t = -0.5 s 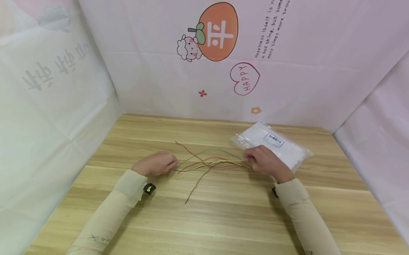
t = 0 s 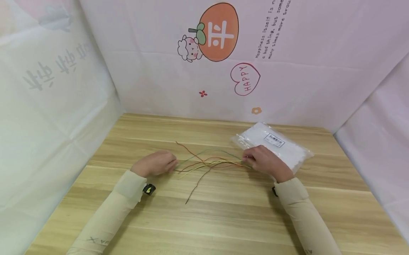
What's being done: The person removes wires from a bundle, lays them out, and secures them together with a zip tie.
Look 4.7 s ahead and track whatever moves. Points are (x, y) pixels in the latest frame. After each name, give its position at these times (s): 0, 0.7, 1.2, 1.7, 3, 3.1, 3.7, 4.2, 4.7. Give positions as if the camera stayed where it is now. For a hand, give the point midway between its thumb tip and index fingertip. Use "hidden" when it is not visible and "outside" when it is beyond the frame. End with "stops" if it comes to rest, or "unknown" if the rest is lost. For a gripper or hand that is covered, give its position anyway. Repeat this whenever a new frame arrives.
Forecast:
left hand: (178, 166) (190, 166) (201, 167) (211, 170) (217, 170) (216, 171) (209, 168) (195, 166) (183, 166)
right hand: (249, 161) (242, 160) (225, 165) (213, 165) (219, 164) (220, 164) (228, 161) (244, 154) (254, 150)

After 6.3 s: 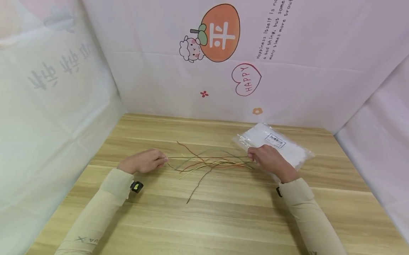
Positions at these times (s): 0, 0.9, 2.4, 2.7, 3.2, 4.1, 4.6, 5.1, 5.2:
left hand: (166, 163) (164, 167) (183, 163) (194, 166) (204, 168) (209, 172) (211, 172) (207, 171) (203, 171)
right hand: (256, 158) (254, 158) (245, 159) (235, 162) (217, 167) (214, 169) (218, 170) (226, 165) (230, 163)

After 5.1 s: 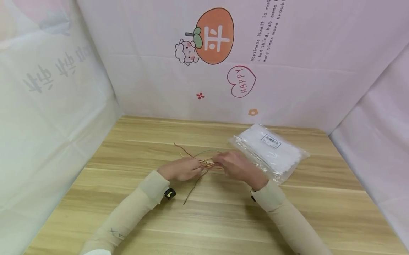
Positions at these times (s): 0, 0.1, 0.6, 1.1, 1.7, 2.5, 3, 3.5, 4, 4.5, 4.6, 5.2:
left hand: (203, 172) (199, 172) (193, 171) (188, 167) (181, 167) (174, 168) (172, 165) (174, 169) (173, 169) (175, 162) (177, 161) (206, 164)
right hand: (222, 165) (226, 164) (236, 160) (239, 160) (245, 159) (255, 160) (256, 161) (253, 162) (249, 164) (252, 162) (253, 161) (256, 158)

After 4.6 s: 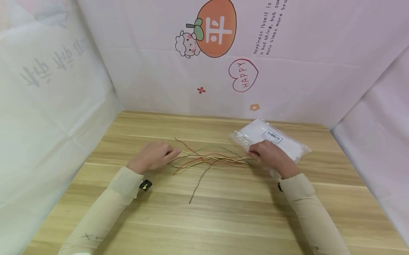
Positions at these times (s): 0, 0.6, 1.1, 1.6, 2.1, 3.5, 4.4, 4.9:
white zip tie: hidden hidden hidden hidden hidden hidden (255, 141) (245, 161)
left hand: (178, 157) (207, 160) (201, 159) (205, 161) stops
right hand: (254, 157) (258, 154) (265, 150) (269, 146) (264, 148) (263, 142) (254, 142) (244, 160)

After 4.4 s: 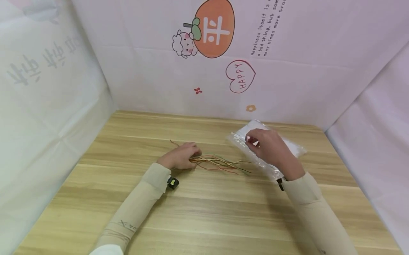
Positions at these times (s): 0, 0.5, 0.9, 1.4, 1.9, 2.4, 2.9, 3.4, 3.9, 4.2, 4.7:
white zip tie: (252, 142) (242, 162) (225, 184) (217, 185) (215, 176) (211, 174) (205, 172) (204, 171) (204, 174) (202, 167) (203, 161)
left hand: (203, 160) (203, 160) (203, 161) (203, 162) (203, 163) (204, 163) (198, 154) (203, 155) (205, 152) (204, 149) (208, 147)
right hand: (251, 143) (241, 162) (228, 180) (223, 183) (224, 177) (215, 175) (212, 172) (208, 173) (208, 173) (209, 180) (206, 177)

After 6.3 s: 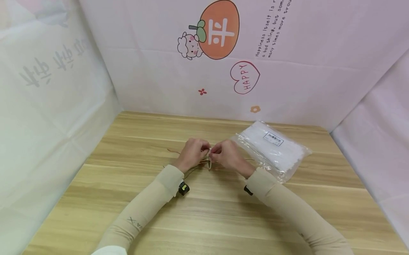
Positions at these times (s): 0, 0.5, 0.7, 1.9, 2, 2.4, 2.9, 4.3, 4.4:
white zip tie: (210, 161) (210, 162) (210, 162) (209, 159) (209, 159) (210, 159) (213, 160) (215, 150) (215, 151)
left hand: (214, 150) (215, 151) (215, 150) (211, 150) (212, 150) (216, 149) (217, 153) (218, 161) (217, 161)
right hand: (214, 156) (213, 156) (213, 156) (211, 152) (211, 152) (215, 150) (216, 151) (220, 138) (220, 136)

